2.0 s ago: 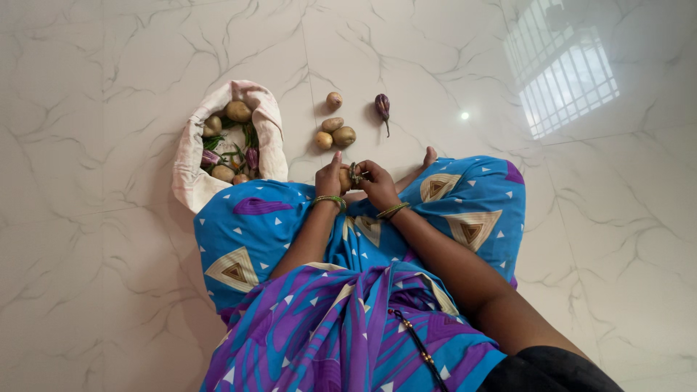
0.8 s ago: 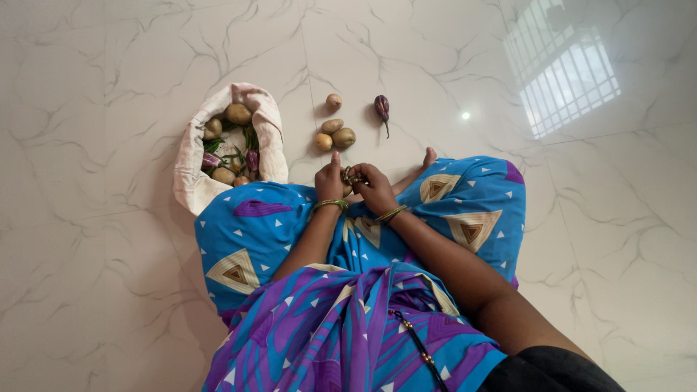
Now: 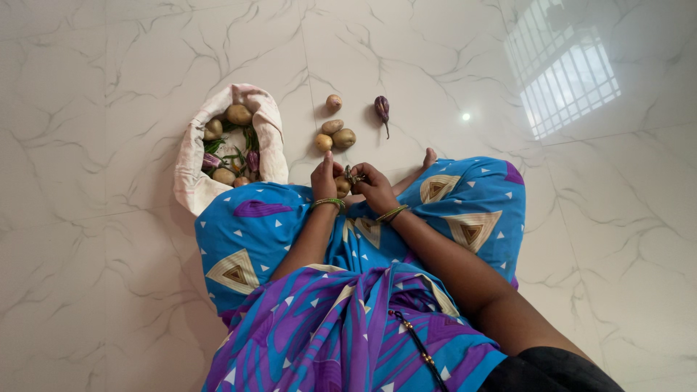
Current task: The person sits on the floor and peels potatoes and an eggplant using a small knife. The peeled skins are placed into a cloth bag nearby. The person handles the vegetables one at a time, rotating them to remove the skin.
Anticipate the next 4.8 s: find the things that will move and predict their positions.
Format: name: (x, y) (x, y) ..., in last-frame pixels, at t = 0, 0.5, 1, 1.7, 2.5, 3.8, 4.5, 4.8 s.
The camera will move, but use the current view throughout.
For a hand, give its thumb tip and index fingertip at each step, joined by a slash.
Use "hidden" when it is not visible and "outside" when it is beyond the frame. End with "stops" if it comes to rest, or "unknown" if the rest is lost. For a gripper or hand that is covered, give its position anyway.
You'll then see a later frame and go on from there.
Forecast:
small brown potato: (342, 186) (341, 186) (340, 186) (347, 180) (334, 163) (345, 168) (346, 169) (340, 167)
small dark green peeling tool: (351, 176) (344, 184) (348, 176) (346, 168) (348, 157) stops
left hand: (327, 153)/(339, 170) (323, 154)/(335, 167) (326, 154)/(338, 167) (334, 154)/(344, 158) (340, 159)/(336, 156) (356, 166)/(350, 160) (357, 169)/(348, 164) (353, 170)/(337, 161)
right hand: (355, 185)/(353, 175) (347, 193)/(345, 183) (353, 184)/(350, 174) (342, 191)/(346, 167) (342, 192)/(349, 156) (353, 190)/(360, 151) (365, 174)/(358, 155) (364, 180)/(356, 158)

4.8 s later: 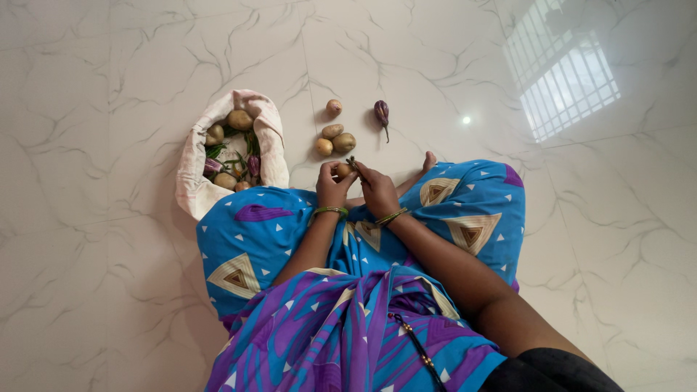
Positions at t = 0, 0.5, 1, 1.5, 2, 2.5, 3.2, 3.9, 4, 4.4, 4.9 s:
small brown potato: (342, 170) (339, 167) (341, 169) (352, 174) (354, 178) (344, 174) (341, 168) (346, 169) (348, 168) stops
small dark green peeling tool: (352, 163) (352, 164) (353, 165) (356, 164) (355, 166) (355, 171) (356, 165) (362, 168) (363, 168) (366, 171) (367, 176)
left hand: (355, 173)/(338, 164) (352, 168)/(332, 158) (355, 172)/(336, 163) (363, 178)/(347, 168) (361, 177)/(351, 176) (356, 181)/(340, 167) (355, 172)/(334, 159) (357, 173)/(338, 164) (358, 174)/(340, 165) (360, 173)/(343, 164) (361, 174)/(345, 159)

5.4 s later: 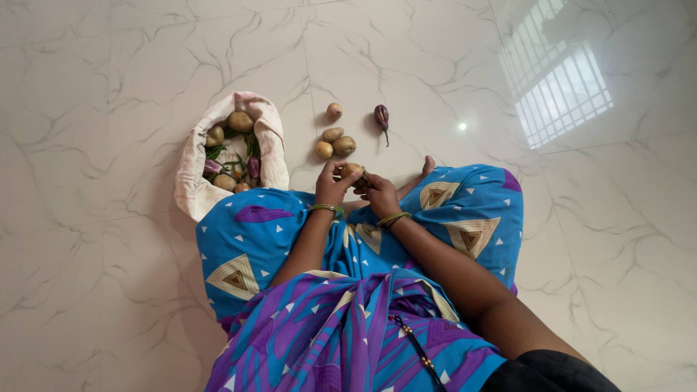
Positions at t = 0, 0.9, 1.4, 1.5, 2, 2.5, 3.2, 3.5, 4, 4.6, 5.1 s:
small dark green peeling tool: (365, 177) (362, 164) (363, 166) (362, 165) (357, 163) (359, 167) (357, 168) (356, 169) (358, 171) (361, 172) (362, 177)
left hand: (358, 172)/(347, 164) (352, 166)/(348, 170) (357, 170)/(356, 173) (357, 170)/(355, 171) (361, 174)/(355, 169) (353, 170)/(348, 166) (364, 186)/(346, 168) (361, 185)/(346, 169) (355, 175)/(337, 164) (361, 180)/(345, 169) (363, 181)/(348, 167)
right hand: (365, 189)/(357, 175) (368, 187)/(361, 167) (371, 186)/(364, 169) (371, 185)/(364, 167) (365, 184)/(363, 167) (366, 175)/(365, 167) (366, 176)/(359, 163) (364, 178)/(357, 165) (362, 181)/(353, 168) (370, 175)/(362, 161) (365, 181)/(359, 170)

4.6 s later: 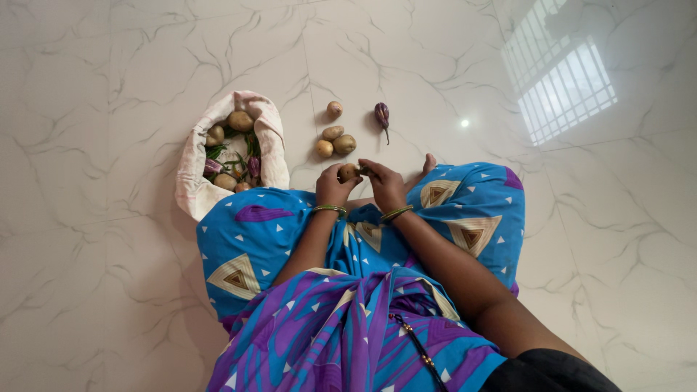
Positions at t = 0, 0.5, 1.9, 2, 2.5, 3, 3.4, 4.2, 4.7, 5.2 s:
left hand: (362, 178)/(345, 168) (363, 180)/(349, 166) (360, 190)/(352, 163) (364, 193)/(357, 165) (361, 188)/(350, 161) (363, 190)/(358, 161) (365, 187)/(356, 160) (361, 186)/(356, 160) (364, 186)/(357, 159) (359, 182)/(353, 162)
right hand: (371, 173)/(362, 159) (366, 179)/(360, 169) (364, 181)/(357, 175) (369, 179)/(362, 170) (364, 174)/(365, 162) (369, 169)/(367, 161) (366, 172)/(365, 161) (365, 172)/(364, 162) (366, 167)/(363, 161) (360, 180)/(353, 173)

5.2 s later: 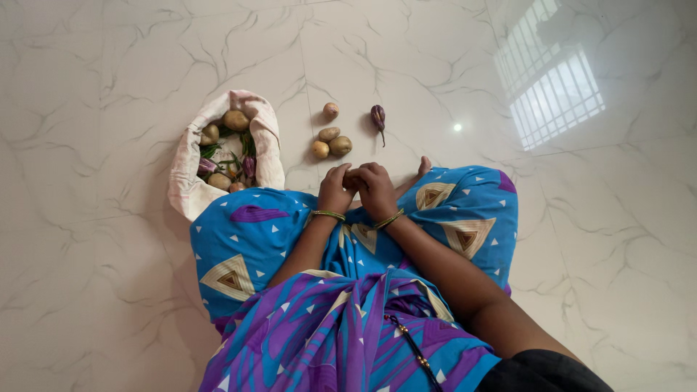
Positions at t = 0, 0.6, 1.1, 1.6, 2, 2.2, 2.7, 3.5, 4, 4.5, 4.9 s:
right hand: (357, 182)/(351, 174) (365, 171)/(360, 164) (363, 174)/(362, 166) (360, 181)/(359, 172) (366, 175)/(363, 168) (364, 179)/(360, 171) (363, 181)/(358, 173) (366, 180)/(360, 171) (356, 181)/(357, 172) (366, 175)/(365, 167) (360, 179)/(360, 170)

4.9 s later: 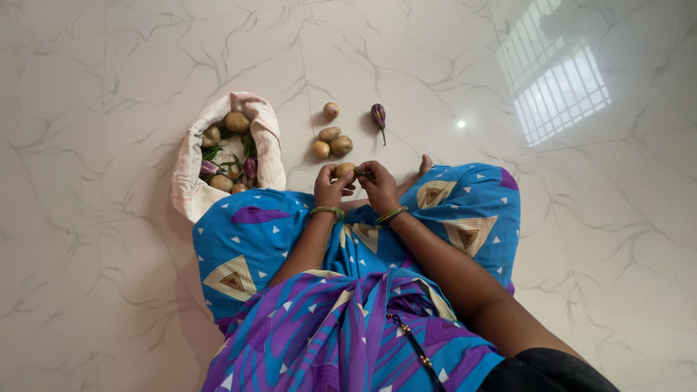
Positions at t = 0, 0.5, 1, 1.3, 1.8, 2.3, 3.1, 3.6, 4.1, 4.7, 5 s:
small brown potato: (344, 171) (354, 176) (346, 171) (355, 174) (346, 174) (357, 179) (357, 178) (349, 177) (342, 173) (342, 173) (352, 178)

